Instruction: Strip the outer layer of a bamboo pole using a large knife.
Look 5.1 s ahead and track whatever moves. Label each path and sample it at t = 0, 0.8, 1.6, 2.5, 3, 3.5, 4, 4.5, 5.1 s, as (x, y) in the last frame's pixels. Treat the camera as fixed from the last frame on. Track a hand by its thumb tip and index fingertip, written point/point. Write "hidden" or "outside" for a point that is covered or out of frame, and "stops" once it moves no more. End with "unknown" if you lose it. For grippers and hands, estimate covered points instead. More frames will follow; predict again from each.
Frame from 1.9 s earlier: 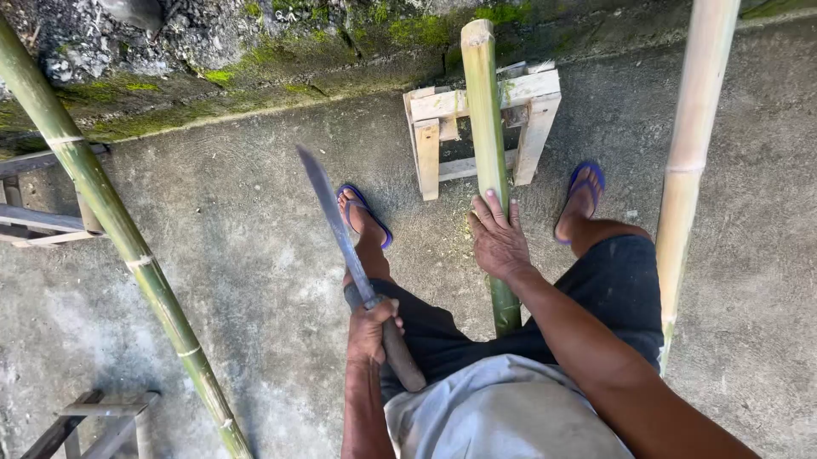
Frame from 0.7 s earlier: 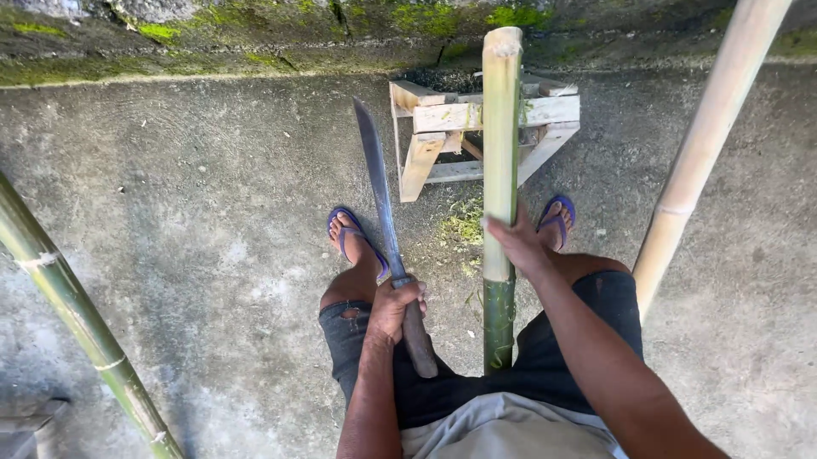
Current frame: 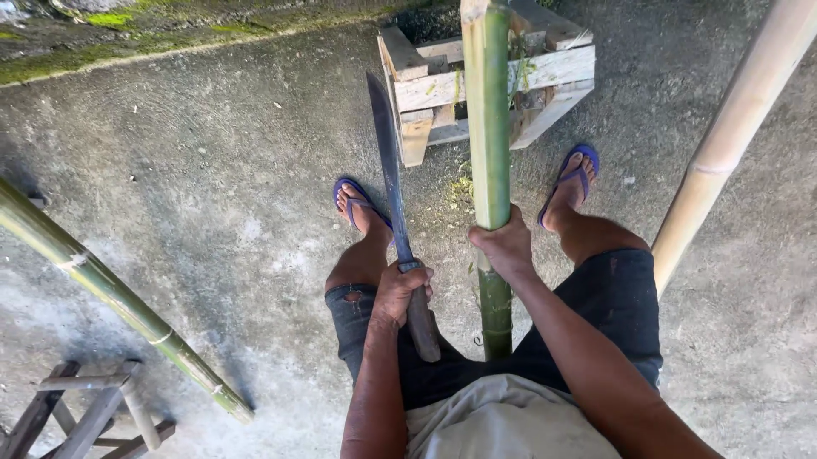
large knife with wooden handle: (396, 217) (392, 248) (404, 273) (439, 194) (440, 180) (437, 186) (442, 232) (447, 294) (452, 310)
left hand: (429, 273)/(425, 272) (431, 286)/(428, 287) (435, 319)/(429, 312) (460, 276)/(452, 270) (466, 267)/(456, 260) (463, 274)/(452, 269) (470, 309)/(463, 297) (476, 353)/(463, 340) (477, 357)/(467, 343)
right hand: (472, 233)/(495, 208) (475, 248)/(501, 221) (534, 346)/(535, 320) (579, 445)/(571, 428) outside/(597, 446) outside outside outside/(605, 451) (638, 401)/(630, 395)

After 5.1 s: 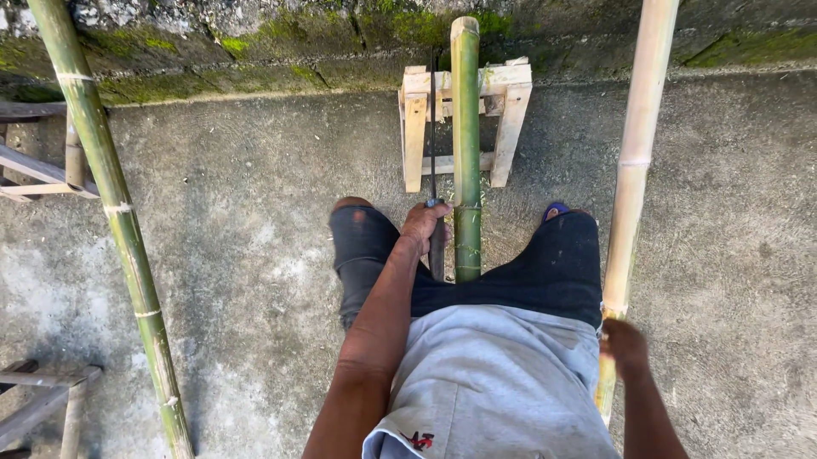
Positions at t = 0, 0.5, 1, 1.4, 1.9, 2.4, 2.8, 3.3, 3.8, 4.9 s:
large knife with wooden handle: (433, 163) (431, 139) (439, 42) outside (406, 5) (421, 42) (437, 38) (437, 33) (426, 40) (446, 29)
partly stripped green bamboo pole: (466, 150) (466, 150) (467, 151) (461, 154) (460, 148) (465, 147) (473, 143) (477, 144) (480, 134) (475, 126)
left hand: (450, 206)/(443, 207) (451, 177)/(449, 185) (394, 74)/(380, 63) outside (362, 11)/(356, 6) (377, 44)/(366, 40) (385, 42)/(381, 37) (390, 53)/(376, 47) (386, 50)/(372, 51) (388, 45)/(386, 30)
right hand: (606, 327)/(599, 326) (502, 152)/(518, 134) (461, 115)/(490, 99) stops

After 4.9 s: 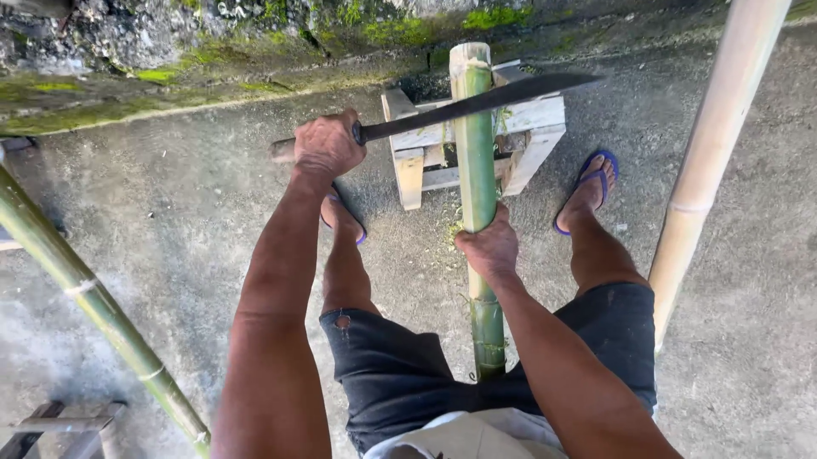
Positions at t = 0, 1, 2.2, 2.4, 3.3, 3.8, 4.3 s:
large knife with wooden handle: (434, 116) (430, 113) (449, 85) (457, 82) (445, 69) (461, 58) (460, 71)
left hand: (357, 147)/(353, 123) (364, 159)/(354, 149) (383, 113)/(375, 106) (390, 104)/(376, 104) (381, 89)/(370, 87) (403, 102)/(378, 94) (392, 90)/(381, 85)
right hand: (464, 238)/(493, 205) (463, 238)/(493, 208) (543, 60)/(568, 21) (528, 61)/(542, 27) (528, 52)/(548, 25) (531, 52)/(553, 26) (526, 40)/(554, 9)

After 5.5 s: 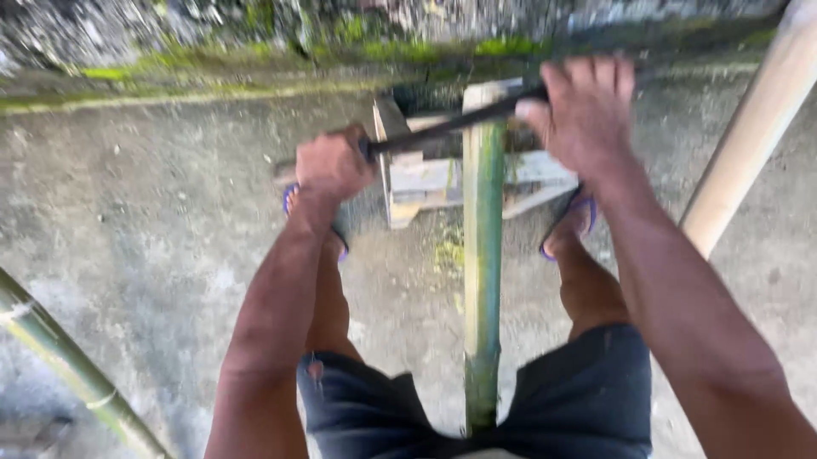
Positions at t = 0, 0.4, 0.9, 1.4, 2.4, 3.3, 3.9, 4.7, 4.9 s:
large knife with wooden handle: (456, 124) (457, 122) (456, 118) (451, 110) (439, 118) (457, 116) (454, 140) (456, 133) (456, 132)
left hand: (366, 162)/(363, 143) (372, 160)/(368, 145) (374, 162)/(360, 141) (361, 144)/(356, 138) (357, 133)/(352, 127) (361, 137)/(355, 124) (365, 168)/(359, 153) (363, 156)/(365, 137) (369, 157)/(361, 148)
right hand: (516, 98)/(551, 59) (513, 119)/(547, 78) (500, 122)/(540, 74) (508, 110)/(550, 60) (521, 119)/(541, 83) (529, 115)/(558, 71) (529, 122)/(556, 83) (535, 112)/(554, 76) (536, 108)/(554, 74)

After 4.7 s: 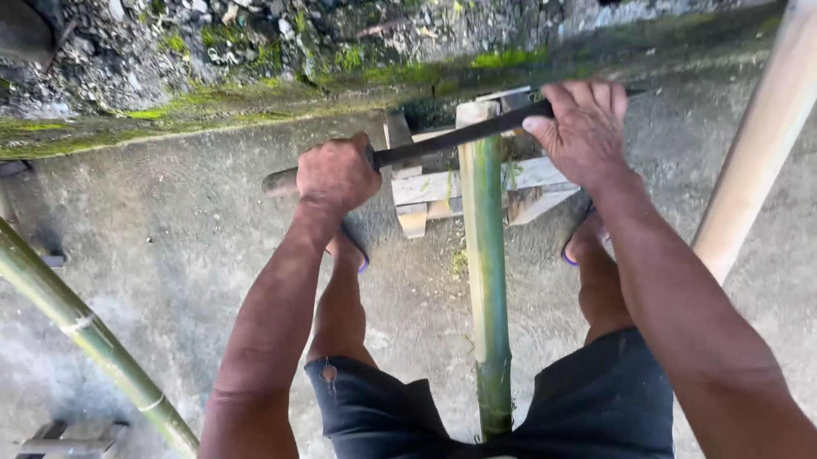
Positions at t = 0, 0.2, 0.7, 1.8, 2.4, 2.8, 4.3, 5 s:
large knife with wooden handle: (453, 138) (454, 137) (458, 136) (464, 146) (467, 147) (465, 137) (449, 136) (454, 144)
left hand: (363, 164)/(365, 145) (369, 164)/(363, 156) (371, 163)/(366, 150) (368, 166)/(369, 155) (374, 171)/(373, 157) (370, 168)/(363, 163) (372, 154)/(362, 162) (369, 158)/(373, 143)
right hand: (531, 114)/(554, 77) (531, 110)/(553, 74) (520, 134)/(556, 87) (521, 142)/(561, 97) (521, 137)/(565, 100) (524, 145)/(559, 96) (540, 136)/(560, 101) (539, 137)/(559, 96)

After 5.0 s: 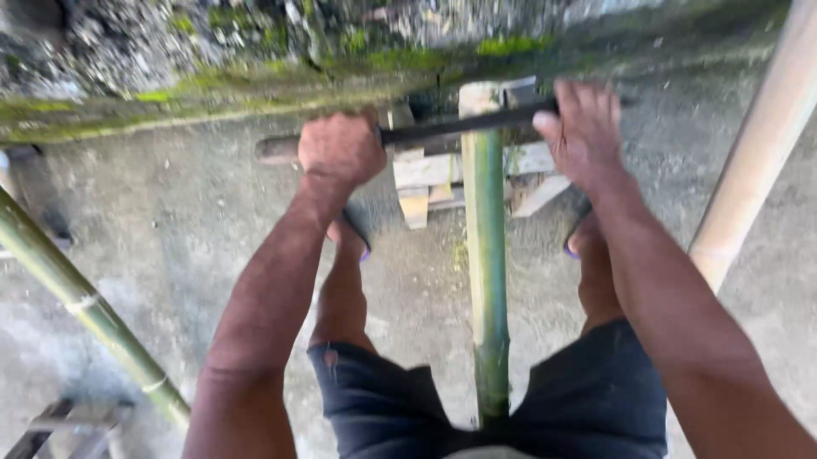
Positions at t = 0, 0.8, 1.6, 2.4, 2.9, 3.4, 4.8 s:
large knife with wooden handle: (449, 128) (457, 131) (470, 140) (458, 95) (472, 117) (424, 107) (426, 183)
partly stripped green bamboo pole: (486, 255) (486, 255) (486, 255) (486, 255) (486, 255) (486, 255) (483, 299)
left hand: (364, 141)/(369, 127) (365, 156)/(361, 146) (382, 179)/(375, 157) (386, 130)/(372, 119) (389, 154)/(379, 135) (375, 160)/(364, 149) (368, 209)/(355, 203)
right hand: (535, 121)/(556, 80) (532, 108)/(564, 66) (513, 130)/(558, 82) (532, 84)/(562, 37) (514, 120)/(547, 75) (517, 99)/(543, 33) (465, 330)/(502, 300)

